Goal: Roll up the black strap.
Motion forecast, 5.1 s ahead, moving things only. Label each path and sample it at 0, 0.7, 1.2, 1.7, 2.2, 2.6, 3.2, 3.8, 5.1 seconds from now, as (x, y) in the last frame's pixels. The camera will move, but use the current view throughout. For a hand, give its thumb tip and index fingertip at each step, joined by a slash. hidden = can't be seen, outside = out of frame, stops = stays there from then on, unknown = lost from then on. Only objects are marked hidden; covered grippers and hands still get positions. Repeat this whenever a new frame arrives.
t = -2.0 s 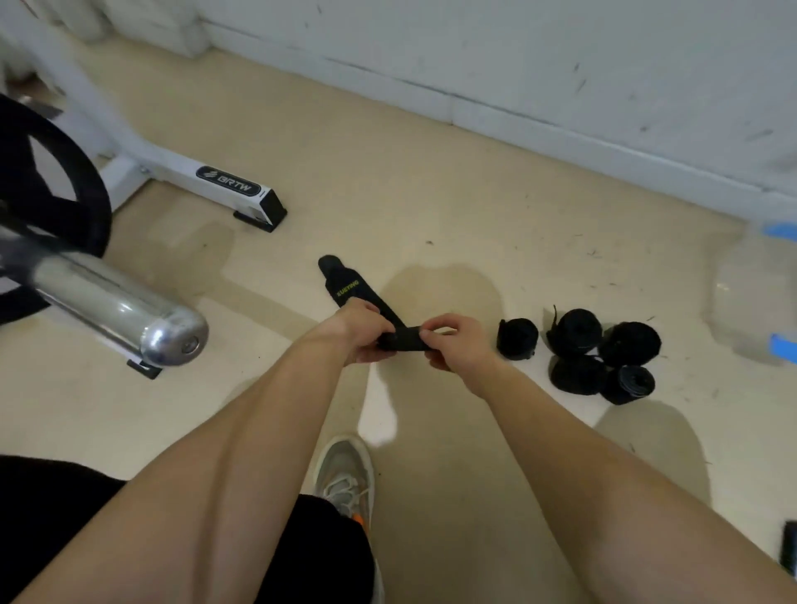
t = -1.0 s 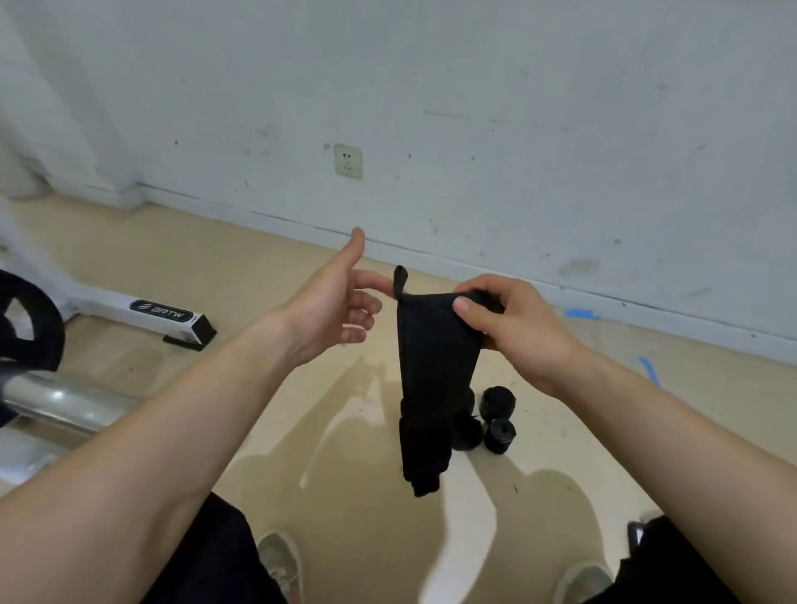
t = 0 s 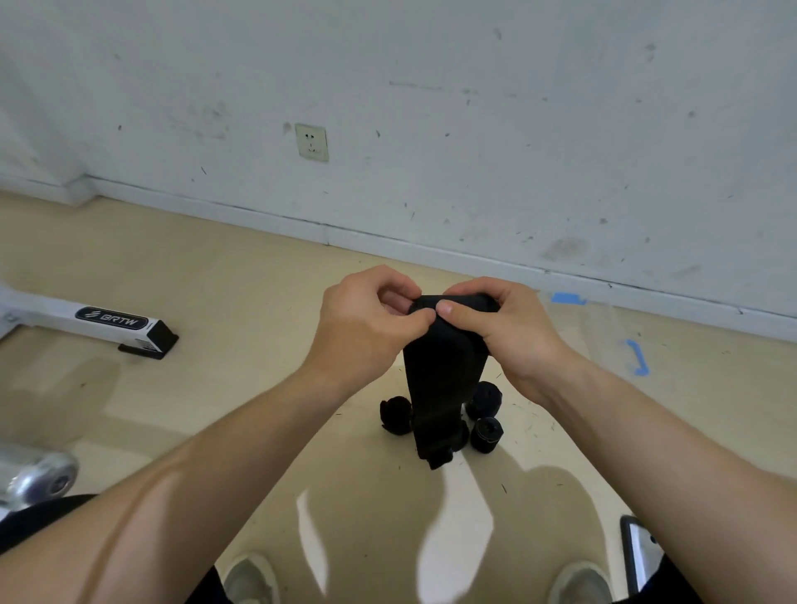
black strap with yellow logo: (442, 364) (410, 382) (397, 362) (403, 384) (421, 378) (423, 392) (424, 381) (437, 388) (419, 364)
left hand: (428, 312)/(419, 297) (412, 297)/(411, 289) (409, 293)/(407, 286) (416, 302)/(414, 293) (423, 314)/(418, 302) (423, 316)/(430, 308) (430, 325)/(431, 311) (435, 323)/(440, 309) (432, 310)/(426, 299)
right hand: (436, 307)/(443, 298) (441, 309)/(446, 293) (459, 297)/(460, 293) (447, 310)/(452, 306) (434, 308)/(448, 311) (427, 318)/(433, 312) (428, 334)/(442, 314) (449, 312)/(438, 302) (442, 316)/(436, 294)

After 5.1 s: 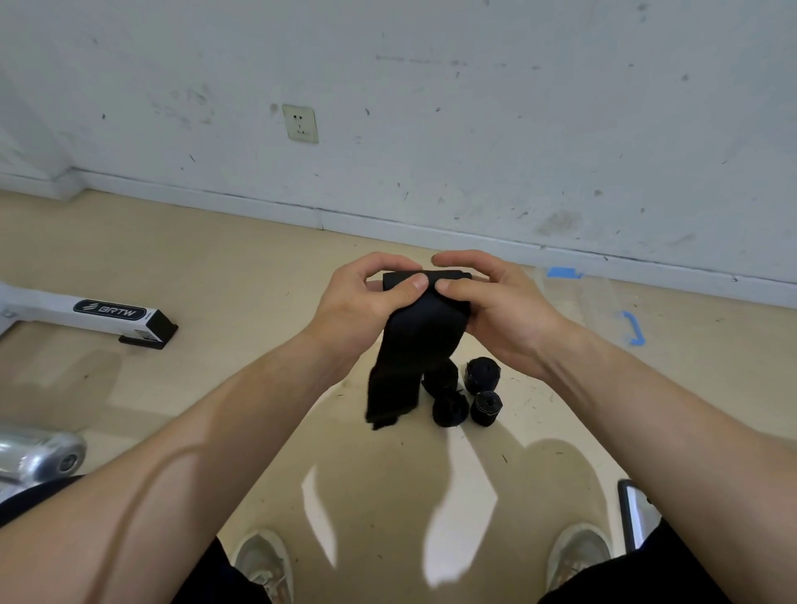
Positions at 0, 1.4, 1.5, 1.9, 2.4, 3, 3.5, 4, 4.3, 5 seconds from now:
black strap with yellow logo: (415, 334) (443, 335) (441, 338) (411, 335) (424, 338) (432, 331) (425, 334) (424, 332) (421, 337) (423, 339)
right hand: (436, 286)/(430, 265) (439, 278)/(431, 266) (438, 285)/(429, 268) (433, 275)/(423, 281) (434, 288)/(429, 273) (441, 275)/(431, 279) (435, 271)/(428, 279) (437, 280)/(436, 262) (441, 263)/(430, 270) (439, 282)/(436, 258)

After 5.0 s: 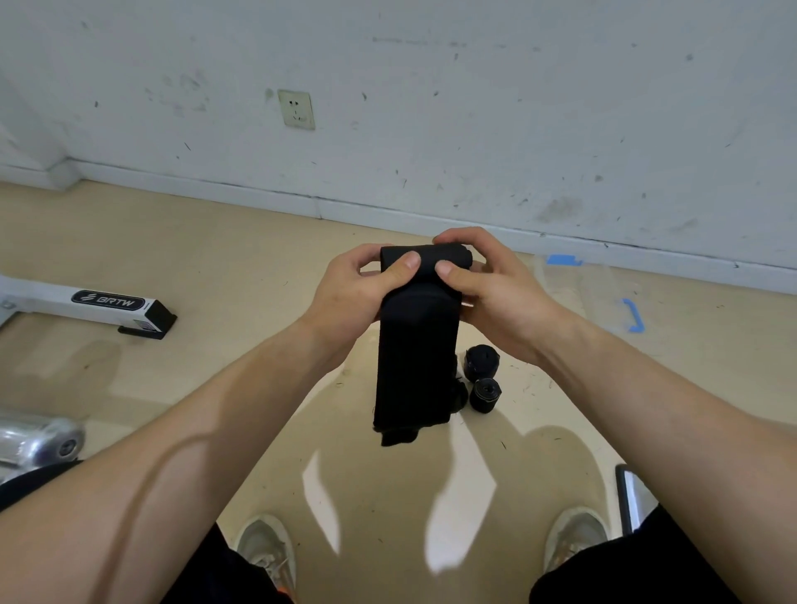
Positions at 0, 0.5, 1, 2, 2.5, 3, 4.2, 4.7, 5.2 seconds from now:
black strap with yellow logo: (420, 324) (429, 318) (436, 328) (411, 333) (424, 325) (418, 320) (424, 309) (417, 299) (392, 277)
left hand: (415, 257)/(414, 257) (418, 275)/(417, 270) (417, 255)/(446, 277) (410, 269)/(420, 293) (431, 277)/(420, 282) (423, 281)/(413, 266) (424, 290)/(412, 261) (403, 253)/(415, 275) (347, 221)/(360, 237)
right hand: (436, 266)/(433, 242) (436, 266)/(437, 244) (434, 269)/(437, 246) (424, 282)/(420, 272) (431, 264)/(425, 262) (432, 257)/(422, 268) (431, 269)/(426, 261) (431, 267)/(451, 259) (407, 297)/(414, 319)

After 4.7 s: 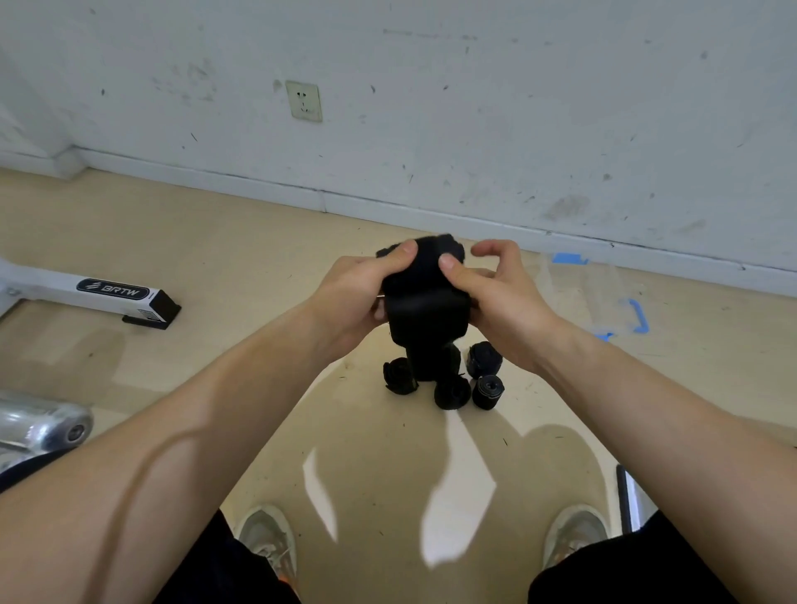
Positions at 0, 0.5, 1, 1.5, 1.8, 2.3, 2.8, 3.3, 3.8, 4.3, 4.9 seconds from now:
black strap with yellow logo: (426, 293) (401, 270) (405, 271) (432, 311) (432, 311) (427, 314) (426, 305) (404, 289) (419, 294) (440, 284) (455, 311)
left hand: (414, 246)/(424, 268) (357, 212)/(370, 229) (389, 218)/(371, 220) (433, 283)/(420, 246) (433, 285)/(426, 269) (427, 268)/(423, 269) (429, 264)/(431, 271) (394, 245)/(403, 262) (417, 275)/(422, 280) (425, 265)/(430, 267) (457, 296)/(448, 282)
right hand: (442, 260)/(461, 253) (416, 289)/(422, 312) (419, 313)/(431, 290) (444, 242)/(433, 257) (441, 259)/(439, 260) (427, 285)/(438, 260) (434, 280)/(433, 257) (485, 324)/(431, 287) (443, 294)/(444, 289) (449, 256)/(456, 255) (460, 270)/(467, 267)

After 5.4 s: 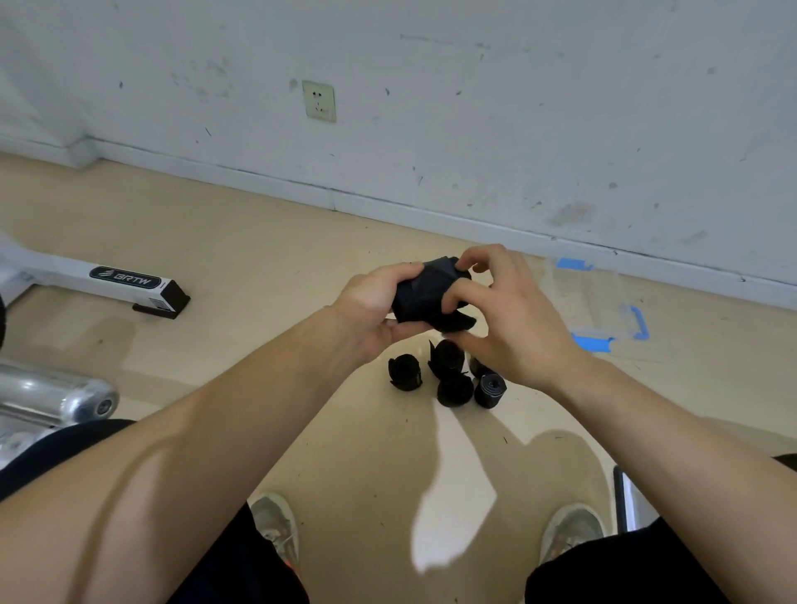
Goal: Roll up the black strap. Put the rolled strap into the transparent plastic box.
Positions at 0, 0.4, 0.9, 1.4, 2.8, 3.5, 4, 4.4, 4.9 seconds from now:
black strap with yellow logo: (431, 294) (435, 300) (429, 312) (404, 339) (421, 353) (545, 348) (522, 387) (582, 322) (558, 320)
rolled black strap: (405, 372) (405, 372) (405, 372) (405, 372) (404, 369) (525, 307) (517, 316) (551, 308) (550, 315)
transparent plastic box with blue latches: (583, 303) (583, 303) (583, 303) (583, 303) (583, 303) (582, 298) (559, 331) (560, 338) (560, 338)
left hand: (421, 269)/(427, 279) (431, 274)/(435, 293) (425, 269)/(423, 285) (417, 328)/(404, 328) (414, 375)/(398, 364) (530, 316)/(526, 290) (525, 325)/(520, 300) (554, 315)/(543, 292) (544, 311)/(538, 298)
right hand: (448, 331)/(448, 309) (441, 316)/(448, 313) (431, 318)/(432, 269) (420, 337)/(407, 315) (429, 364)/(422, 334) (552, 351)/(552, 329) (533, 387)/(526, 364) (584, 324)/(592, 304) (567, 316)/(570, 311)

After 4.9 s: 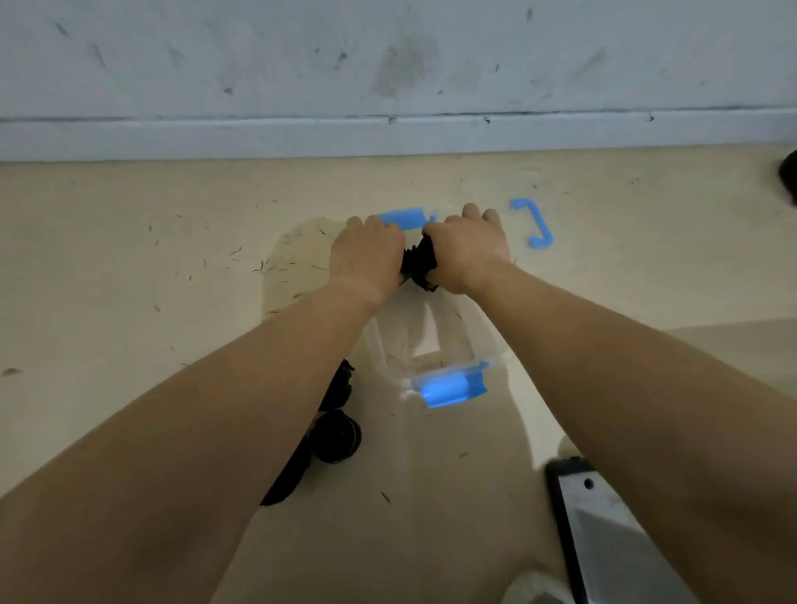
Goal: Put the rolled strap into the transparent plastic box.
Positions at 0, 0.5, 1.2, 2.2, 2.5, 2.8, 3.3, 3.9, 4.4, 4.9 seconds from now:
rolled black strap: (407, 263) (397, 270) (383, 261) stops
rolled black strap: (261, 412) (261, 412) (242, 407) (345, 267) (461, 298) (447, 296) (426, 297) (446, 308) stops
rolled black strap: (286, 476) (286, 476) (280, 464) (275, 327) (400, 301) (412, 297) (409, 306) (388, 323) stops
rolled black strap: (337, 385) (337, 385) (337, 385) (337, 385) (337, 385) (337, 385) (337, 385) (337, 385) (333, 375) (315, 339)
rolled black strap: (335, 437) (335, 437) (335, 437) (335, 437) (335, 437) (335, 437) (335, 437) (335, 437) (325, 430) (349, 394)
left hand: (395, 261)/(380, 241) (386, 267)/(387, 245) (287, 512)/(272, 469) (284, 376)/(255, 315) (413, 332)/(384, 281) (410, 315)/(392, 283) (387, 309)/(385, 307) (289, 401)/(299, 329) (316, 404)/(339, 352) (318, 377)/(307, 301)
right hand: (431, 260)/(435, 248) (433, 270)/(432, 247) (279, 416)/(203, 397) (322, 321)/(350, 253) (441, 328)/(474, 281) (443, 313)/(463, 288) (456, 307)/(452, 281) (334, 422)/(343, 390) (327, 443)/(340, 402) (329, 408)/(368, 368)

